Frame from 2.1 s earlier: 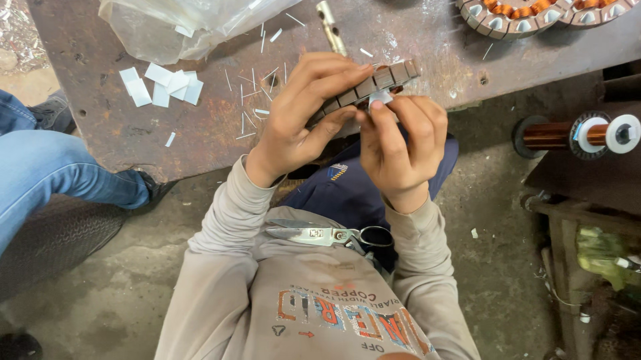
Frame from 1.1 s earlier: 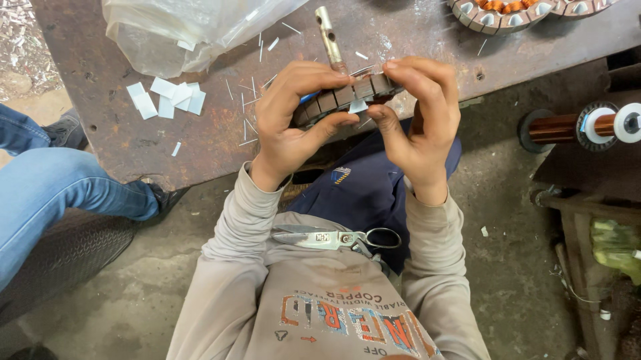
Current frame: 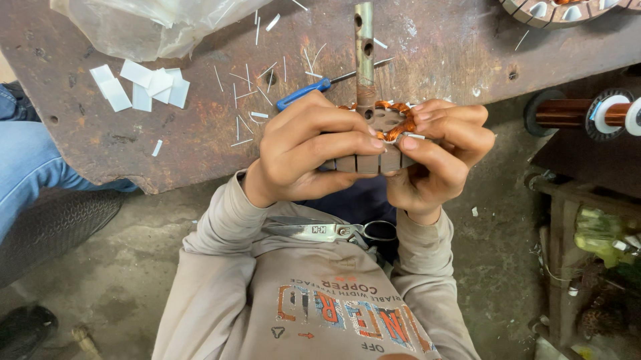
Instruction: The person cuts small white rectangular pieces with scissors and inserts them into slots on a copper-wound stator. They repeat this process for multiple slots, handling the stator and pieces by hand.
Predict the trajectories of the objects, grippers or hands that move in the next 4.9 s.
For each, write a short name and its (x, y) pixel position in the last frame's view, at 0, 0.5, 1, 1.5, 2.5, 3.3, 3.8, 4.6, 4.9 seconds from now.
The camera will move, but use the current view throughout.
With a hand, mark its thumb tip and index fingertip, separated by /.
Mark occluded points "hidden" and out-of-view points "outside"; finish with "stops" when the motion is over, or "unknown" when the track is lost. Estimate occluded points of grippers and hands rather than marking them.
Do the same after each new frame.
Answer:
copper-wound stator with shaft: (373, 135) (373, 139) (361, 90) (327, 109) stops
large metal scissors: (339, 232) (339, 232) (339, 232) (339, 232) (348, 238) (294, 180) (288, 173) stops
small white rectangular piece: (389, 141) (385, 156) hidden hidden hidden hidden hidden hidden hidden
small white rectangular piece: hidden hidden hidden hidden hidden hidden (252, 171) (243, 173) (225, 175)
left hand: (372, 175)/(371, 141) (372, 173)/(374, 148) (365, 112)/(345, 69) (276, 119)/(237, 82) (225, 158)/(196, 136) (218, 158)/(209, 151) (244, 180)/(237, 166) (245, 180)/(236, 166) (233, 184)/(221, 170)
right hand: (377, 166)/(409, 144) (384, 176)/(414, 151) (388, 94)/(415, 58) (381, 216)/(394, 210) (373, 270)/(372, 253) (284, 246)/(287, 201) (271, 226)/(296, 199) (277, 199)/(292, 205) (276, 205)/(299, 207)

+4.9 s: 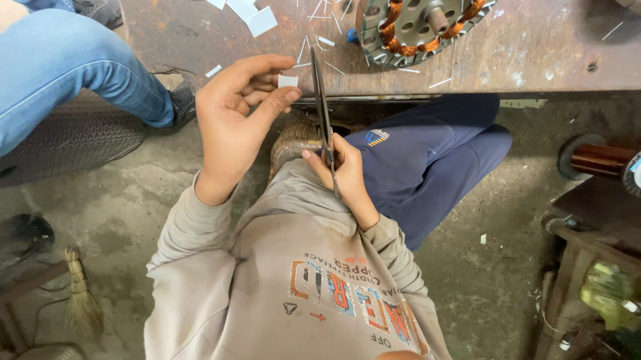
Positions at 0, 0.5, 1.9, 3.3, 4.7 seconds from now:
large metal scissors: (325, 128) (327, 119) (316, 146) (318, 151) (317, 141)
small white rectangular piece: (287, 81) (280, 68) (297, 78) (299, 84) (275, 72)
left hand: (291, 93)/(285, 74) (288, 79)/(269, 79) (290, 79)/(286, 67) (292, 88)/(288, 77) (289, 75)/(283, 61)
right hand: (305, 153)/(327, 161) (306, 162)/(320, 157) (302, 164)/(305, 155) (301, 167)/(307, 161) (297, 167)/(313, 162)

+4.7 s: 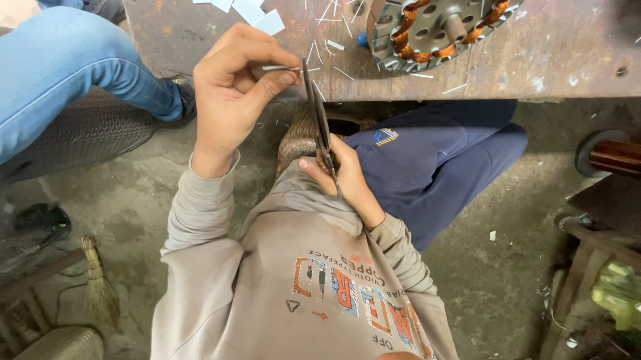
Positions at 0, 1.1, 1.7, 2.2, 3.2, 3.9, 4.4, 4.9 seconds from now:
large metal scissors: (322, 135) (321, 124) (315, 131) (316, 131) (321, 141) (322, 139) (321, 134) (378, 205)
small white rectangular piece: (278, 68) (287, 61) (235, 48) (276, 54) (307, 74) (303, 75) (300, 68) (290, 66)
left hand: (293, 71)/(287, 56) (285, 64)/(274, 34) (259, 57)/(237, 32) (281, 65)/(271, 46) (294, 69)/(289, 57) (291, 73)/(285, 70) (287, 60)/(280, 44) (290, 80)/(271, 43)
right hand: (302, 162)/(318, 158) (301, 166)/(318, 161) (298, 171)/(315, 163) (298, 171)/(317, 163) (300, 170)/(320, 166) (308, 163)/(317, 163) (302, 167)/(317, 156) (384, 229)/(410, 227)

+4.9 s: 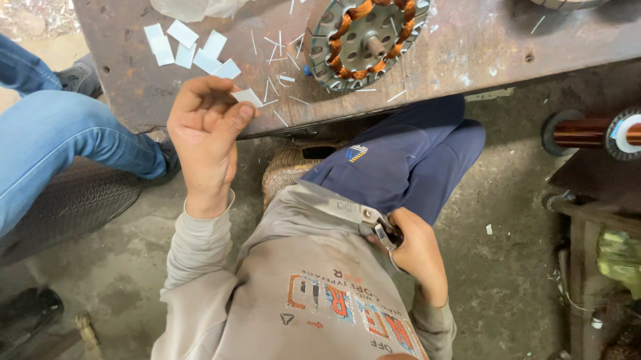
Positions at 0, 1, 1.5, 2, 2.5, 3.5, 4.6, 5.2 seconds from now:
copper-wound stator with shaft: (368, 40) (368, 40) (368, 40) (368, 40) (368, 16) (360, 28) (365, 33) (367, 33)
small white rectangular piece: (247, 98) (378, 180) (372, 179) (346, 174) (319, 22) (304, 22) (330, 16) (333, 15)
left hand: (250, 110)/(227, 82) (367, 183)/(372, 170) (365, 181)/(366, 176) (340, 170)/(328, 164) (296, 53)/(283, 19) (321, 58)/(286, 9) (336, 34)/(312, 8) (328, 30)/(314, 11)
right hand: (371, 234)/(394, 227) (383, 191)/(386, 182) (378, 179)/(379, 174) (347, 182)/(350, 167) (327, 33)/(330, 22) (329, 29)/outside (346, 11)/outside (342, 9)/outside

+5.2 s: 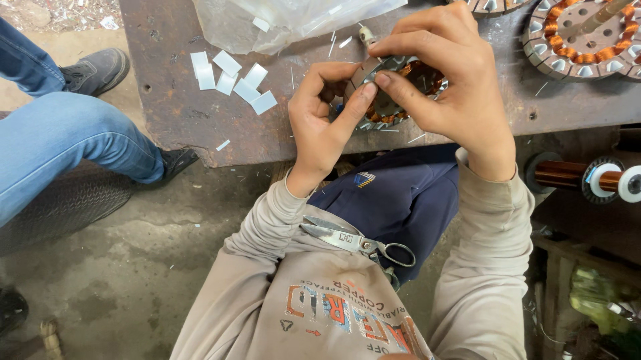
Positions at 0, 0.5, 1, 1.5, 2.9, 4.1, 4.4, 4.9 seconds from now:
copper-wound stator with shaft: (396, 88) (389, 90) (369, 81) stops
large metal scissors: (363, 244) (363, 244) (354, 259) (366, 245) (308, 177) (286, 173) (285, 168) (288, 159)
small white rectangular piece: (263, 102) (263, 102) (263, 102) (278, 132) (292, 147) (265, 141) (267, 150) (241, 137)
left hand: (370, 90)/(358, 71) (373, 82)/(361, 64) (275, 169)/(245, 139) (270, 177)/(264, 157) (270, 158)/(268, 143) (267, 151)/(261, 141) (271, 159)/(265, 149) (249, 155)/(239, 141)
right hand: (390, 78)/(387, 55) (392, 85)/(392, 51) (378, 285)/(378, 266) (393, 268)/(389, 244) (287, 210)/(297, 186) (268, 204)/(286, 194) (270, 196)/(292, 195) (276, 197)/(291, 199)

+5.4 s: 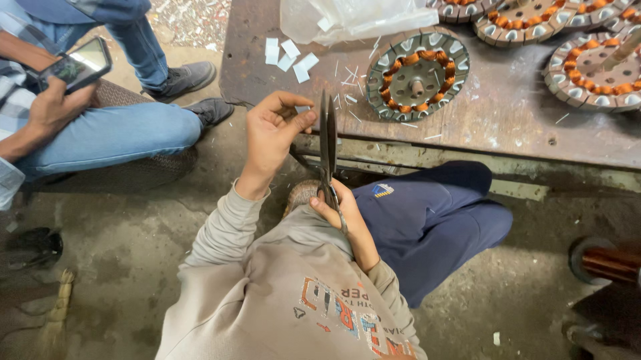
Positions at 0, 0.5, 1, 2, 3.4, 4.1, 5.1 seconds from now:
small white rectangular piece: (302, 109) (325, 97) (333, 112) (333, 117) (335, 114) (323, 110) (336, 112)
left hand: (313, 113)/(309, 102) (326, 104)/(325, 85) (327, 109)/(327, 98) (330, 117)/(329, 106) (331, 117)/(330, 98) (326, 118)/(323, 104) (331, 110)/(329, 98)
right hand: (311, 200)/(317, 194) (309, 204)/(321, 205) (303, 199)/(322, 201) (307, 199)/(328, 206) (312, 190)/(322, 196) stops

